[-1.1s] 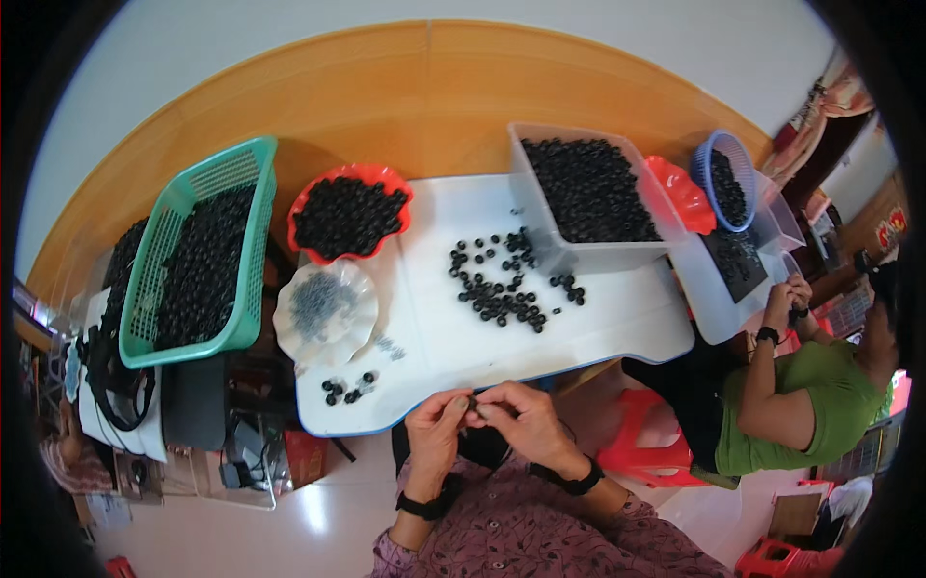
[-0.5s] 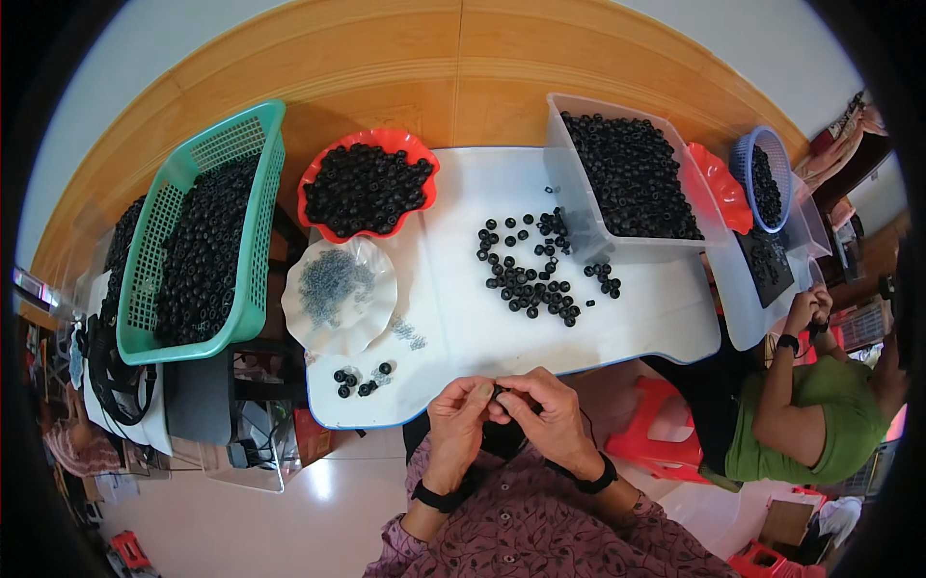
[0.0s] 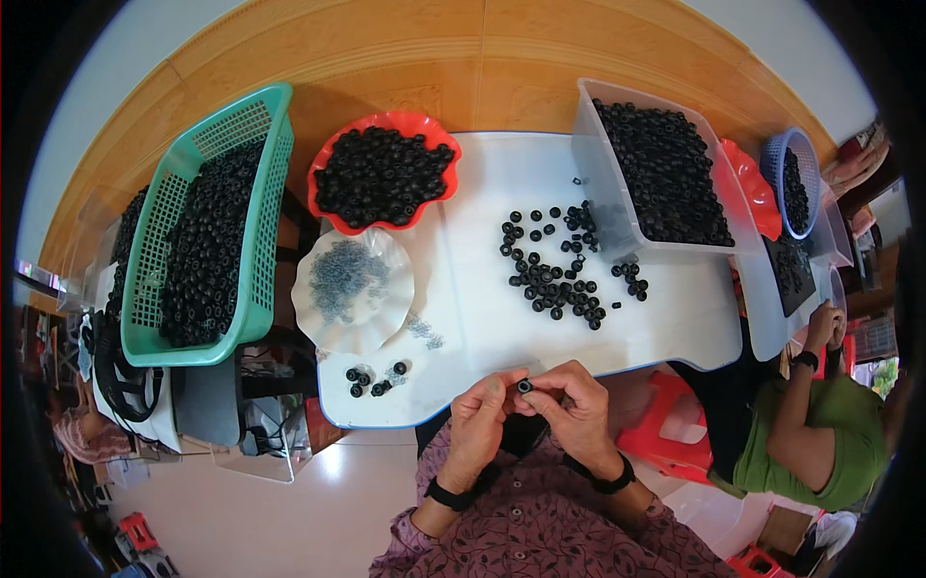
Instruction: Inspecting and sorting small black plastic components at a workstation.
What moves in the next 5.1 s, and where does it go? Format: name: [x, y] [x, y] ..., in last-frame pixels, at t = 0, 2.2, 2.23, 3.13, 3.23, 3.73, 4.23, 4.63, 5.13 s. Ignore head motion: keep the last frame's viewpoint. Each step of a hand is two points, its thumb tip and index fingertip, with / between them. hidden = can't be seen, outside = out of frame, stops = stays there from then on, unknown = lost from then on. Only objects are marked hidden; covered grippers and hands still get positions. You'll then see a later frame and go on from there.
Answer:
round black plastic bead housing: [524, 387] [446, 390] [449, 390] [501, 440] [507, 442] [504, 426] [502, 415] [517, 404] [520, 410]
small black plastic plunger: [616, 305] [616, 305] [616, 305] [616, 305] [616, 305] [616, 305] [606, 322] [597, 336] [548, 401]
left hand: [501, 383]/[523, 374] [436, 392]/[441, 375] [438, 393]/[444, 377] [494, 437]/[505, 426] [496, 441]/[508, 430] [492, 424]/[504, 414] [489, 414]/[500, 405] [503, 405]/[515, 392] [502, 409]/[520, 394]
right hand: [532, 394]/[534, 382] [469, 395]/[466, 388] [470, 396]/[467, 389] [511, 443]/[523, 435] [511, 447]/[524, 441] [608, 333]/[609, 330] [617, 308]/[621, 303] [603, 341]/[603, 330] [555, 408]/[551, 393]

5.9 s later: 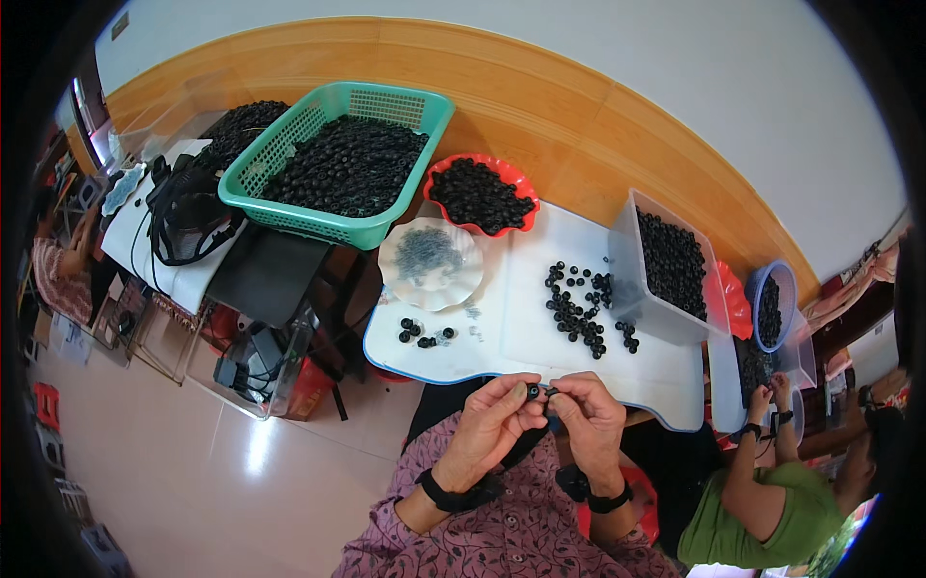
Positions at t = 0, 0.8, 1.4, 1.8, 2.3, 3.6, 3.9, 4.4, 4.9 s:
small black plastic plunger: [551, 392] [542, 400] [544, 399] [545, 398] [540, 400] [539, 401] [540, 403] [538, 405] hidden
left hand: [517, 388]/[534, 377] [518, 402]/[533, 388] [522, 403]/[534, 391] [512, 400]/[530, 382] [510, 399]/[525, 385] [513, 404]/[521, 391] stops
right hand: [554, 399]/[554, 386] [544, 405]/[547, 396] [540, 407]/[542, 395] [546, 405]/[549, 392] [539, 409]/[543, 396] [536, 408]/[541, 399] [537, 407]/[543, 399] [537, 406]/[543, 398] [535, 414]/[537, 405]

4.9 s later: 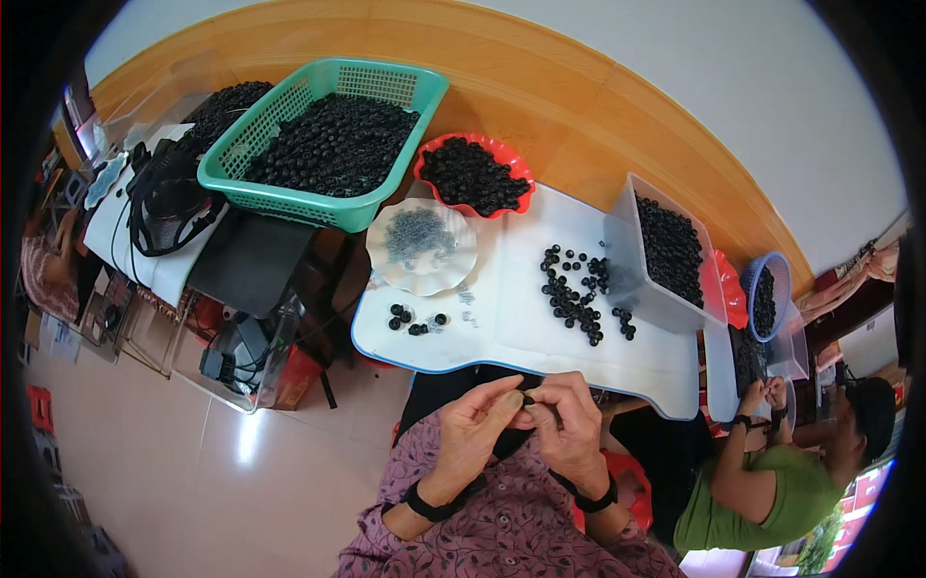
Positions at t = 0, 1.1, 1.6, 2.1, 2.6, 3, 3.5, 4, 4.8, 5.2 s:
round black plastic bead housing: [527, 399] hidden [521, 379] [514, 338] hidden hidden hidden hidden hidden hidden
left hand: [513, 397]/[521, 381] [516, 392]/[526, 382] [506, 374]/[522, 360] [486, 347]/[485, 337] [478, 350]/[474, 337] [468, 359]/[473, 352] [450, 356]/[458, 352] [477, 350]/[481, 340] [544, 302]/[546, 299] [542, 288]/[552, 286]
right hand: [535, 405]/[537, 395] [511, 394]/[518, 365] [546, 379]/[539, 349] [515, 343]/[522, 333] [535, 194]/[535, 194] [519, 291]/[517, 286] [478, 333]/[482, 327] [497, 350]/[497, 346] [566, 343]/[565, 341] [566, 345]/[570, 341]

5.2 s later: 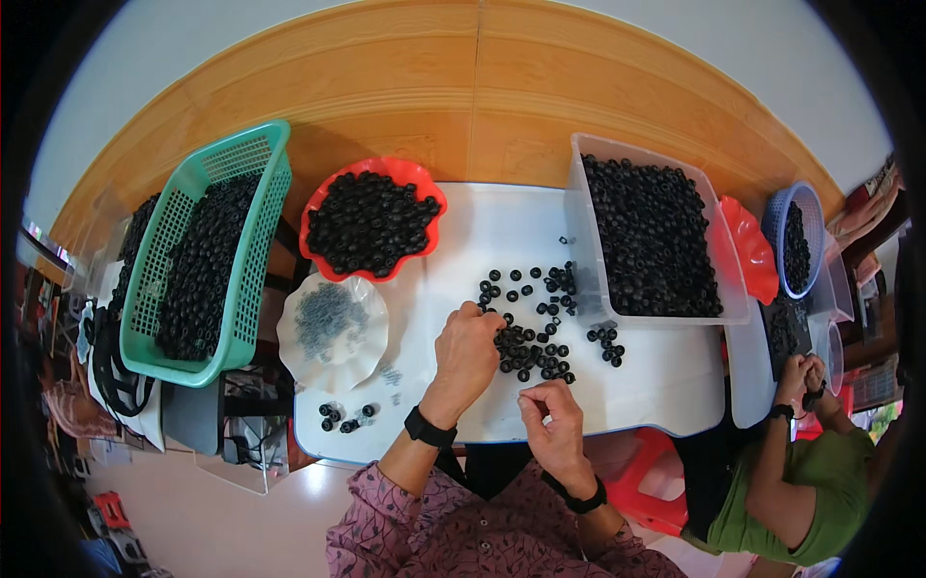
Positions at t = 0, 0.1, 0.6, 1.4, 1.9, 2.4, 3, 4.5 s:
round black plastic bead housing: hidden hidden hidden [498, 360] [462, 425] [456, 442] [460, 453] [453, 435]
small metal spring: [519, 394] [519, 395] [518, 396] [517, 401] [489, 437] [467, 446] [467, 455] hidden
left hand: [487, 331]/[500, 323] [487, 332]/[501, 322] [500, 327]/[498, 317] [495, 370]/[500, 350] [457, 438]/[461, 408] [456, 457]/[454, 429] [456, 463]/[459, 443] [444, 439]/[450, 422]
right hand: [525, 400]/[529, 395] [525, 400]/[529, 395] [523, 401]/[526, 397] [518, 410]/[523, 405] [499, 441]/[500, 435] [475, 450]/[476, 443] [473, 458]/[475, 452] [546, 308]/[552, 301]

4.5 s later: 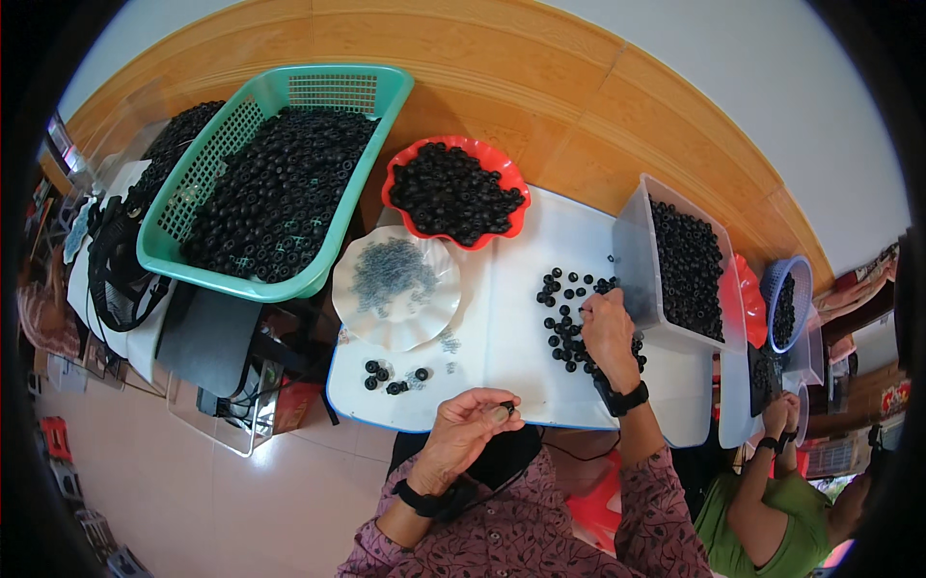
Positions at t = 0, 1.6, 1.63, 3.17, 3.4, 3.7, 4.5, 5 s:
round black plastic bead housing: [508, 407] [514, 433] [514, 433] [517, 441] stops
left hand: [498, 411]/[507, 395] [498, 434]/[511, 420] [497, 434]/[510, 420] [503, 440]/[510, 426] [503, 440]/[511, 426] [499, 439]/[512, 426] [508, 445]/[511, 428] [507, 443]/[515, 427]
right hand: [587, 311]/[591, 307] [534, 441]/[533, 432] [533, 441]/[531, 431] [529, 442]/[533, 436] [529, 443]/[533, 437] [529, 446]/[532, 438] [518, 454]/[517, 442] [515, 448]/[520, 417]

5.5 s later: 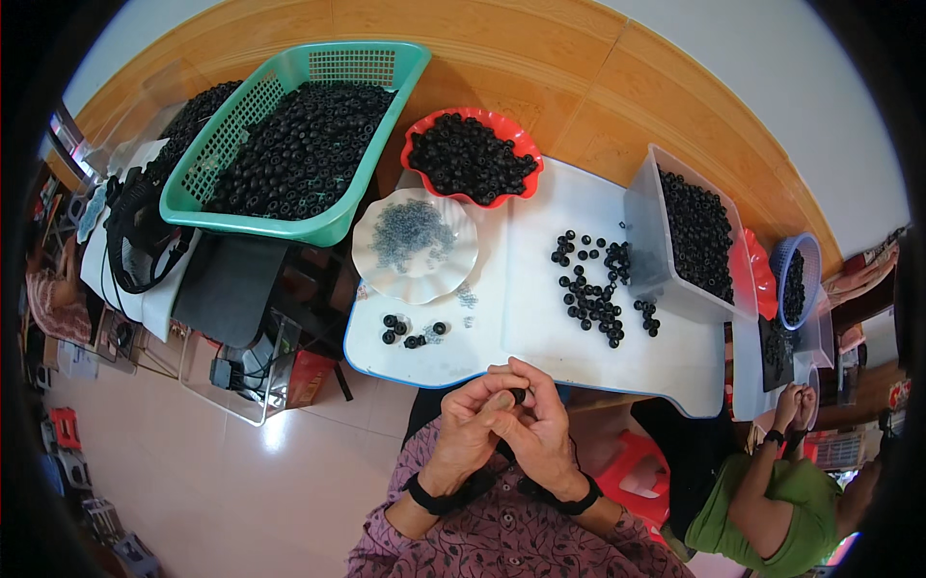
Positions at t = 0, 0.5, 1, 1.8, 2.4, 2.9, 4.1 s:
round black plastic bead housing: [517, 394] [521, 388] [521, 376] [533, 383] [541, 378] [542, 372] [545, 383]
left hand: [510, 395]/[521, 379] [513, 393]/[522, 372] [514, 381]/[521, 362] [524, 391]/[528, 371] [526, 382]/[537, 363] [529, 378]/[535, 360] [544, 404]/[547, 362]
right hand: [491, 412]/[514, 364] [506, 404]/[520, 365] [522, 386]/[526, 356] [531, 397]/[533, 357] [539, 391]/[549, 350] [539, 384]/[550, 351] [534, 399]/[549, 372]

